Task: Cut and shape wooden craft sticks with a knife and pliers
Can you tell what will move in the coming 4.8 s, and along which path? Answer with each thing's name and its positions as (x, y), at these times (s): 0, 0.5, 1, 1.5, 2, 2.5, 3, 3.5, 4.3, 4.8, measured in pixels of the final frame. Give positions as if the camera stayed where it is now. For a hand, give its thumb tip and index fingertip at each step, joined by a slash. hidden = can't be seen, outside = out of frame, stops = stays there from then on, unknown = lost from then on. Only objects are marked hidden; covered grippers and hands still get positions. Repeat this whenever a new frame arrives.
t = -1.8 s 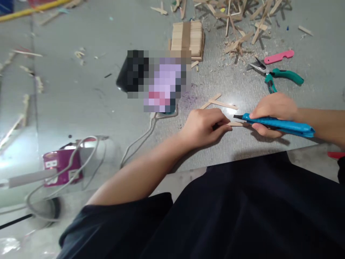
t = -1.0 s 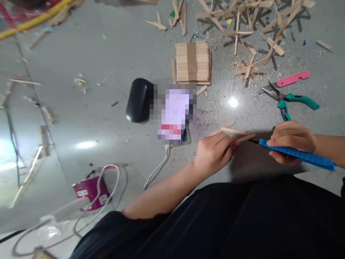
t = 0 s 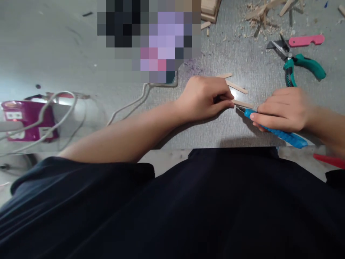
blue utility knife: (275, 128) (272, 129) (270, 129) (270, 128) (270, 127) (271, 126) (270, 126) (271, 126) (275, 119) (276, 120)
right hand: (255, 124)/(249, 122) (252, 121)/(246, 121) (252, 119)/(246, 117) (250, 121)/(246, 117) (251, 123)/(245, 116) (253, 119)/(244, 114) (251, 118)/(246, 114) (251, 116)/(245, 115) (249, 114)/(254, 118) (248, 111)/(261, 121)

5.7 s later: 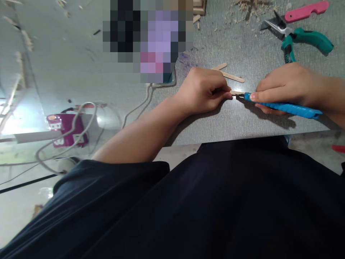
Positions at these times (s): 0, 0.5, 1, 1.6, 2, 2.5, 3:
blue utility knife: (281, 106) (285, 105) (285, 106) (283, 110) (289, 105) (296, 99) (284, 103)
right hand: (249, 98)/(267, 110) (254, 100)/(268, 111) (255, 100)/(269, 109) (257, 108)/(255, 105) unknown

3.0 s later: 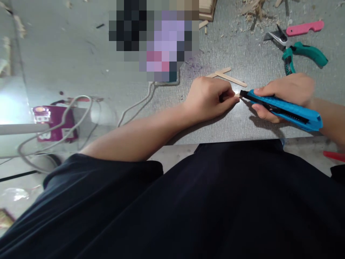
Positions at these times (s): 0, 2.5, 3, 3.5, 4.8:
blue utility knife: (282, 109) (272, 113) (273, 114) (274, 115) hidden
wooden craft stick: (239, 94) (241, 92) (241, 90) (239, 86) (240, 88)
left hand: (237, 99)/(228, 103) (232, 97)/(229, 101) (234, 96)/(229, 102) (231, 92)/(227, 97) (233, 94)/(227, 99)

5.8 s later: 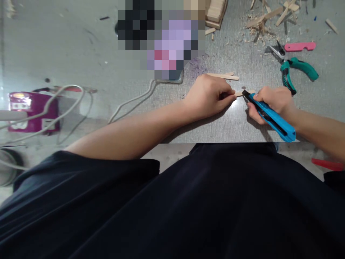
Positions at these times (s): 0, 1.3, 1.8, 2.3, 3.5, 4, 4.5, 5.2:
blue utility knife: (270, 116) (303, 90) (293, 85) (291, 77) (262, 89) (283, 98) (271, 119) (262, 110)
wooden craft stick: (240, 94) (242, 88) (242, 88) (242, 88) (244, 86) (263, 99) (256, 118) (249, 106)
left hand: (235, 97)/(228, 102) (242, 94)/(247, 101) unknown
right hand: (246, 105)/(258, 106) (271, 80)/(282, 75) (264, 87)/(275, 80) (264, 92)/(268, 80) (250, 89)/(252, 83) (279, 105)/(274, 98) (272, 118)/(263, 118) (263, 104)/(255, 105)

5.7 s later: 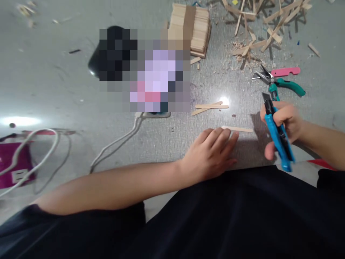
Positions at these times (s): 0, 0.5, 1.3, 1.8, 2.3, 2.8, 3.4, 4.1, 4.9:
blue utility knife: (277, 133) (286, 133) (277, 139) (273, 139) (273, 137) (271, 136) (274, 130) (277, 130) (277, 130)
left hand: (235, 155)/(237, 135) (234, 167)/(244, 136) (231, 170)/(248, 133) (231, 166)/(243, 130) (230, 166)/(243, 129) (228, 167)/(241, 129) (230, 168)/(241, 132) (231, 165)/(245, 131) (232, 164)/(243, 131)
right hand: (262, 159)/(278, 127) (261, 135)/(257, 114) (252, 139)/(243, 131) (251, 139)/(244, 133) (250, 138)/(245, 132) (245, 137)/(244, 130) (247, 133)/(247, 127) (247, 131)/(246, 124) (240, 133)/(247, 129)

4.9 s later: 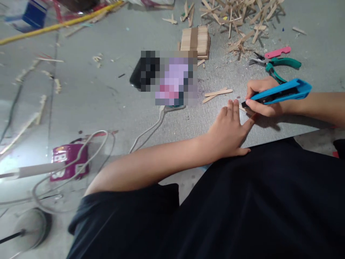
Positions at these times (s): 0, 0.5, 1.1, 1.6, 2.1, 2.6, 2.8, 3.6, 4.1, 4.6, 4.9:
blue utility knife: (278, 94) (275, 108) (278, 102) (281, 101) (282, 89) (277, 98) (277, 98) (276, 103) (270, 107) (271, 107) (284, 98)
wooden craft stick: (245, 112) (244, 115) (245, 113) (247, 114) (242, 112) (242, 113) (242, 113) (242, 114) (241, 114) (239, 115) (238, 112)
left hand: (245, 150)/(250, 115) (245, 151)/(245, 118) (244, 150)/(249, 118) (243, 150)/(252, 117) (244, 151)/(250, 114) (244, 151)/(248, 116) (244, 151)/(247, 115) (245, 150)/(245, 117) (245, 150)/(244, 116) (243, 151)/(242, 118) (243, 152)/(246, 113)
right hand: (244, 107)/(250, 104) (246, 112)/(247, 110) (247, 107)/(250, 107) (248, 108)/(252, 107) (249, 98)/(254, 96) (248, 106)/(246, 102) (247, 107)/(247, 103) (248, 111)/(252, 110) (240, 116)/(249, 111) (245, 113)/(248, 111) (250, 101)/(251, 103)

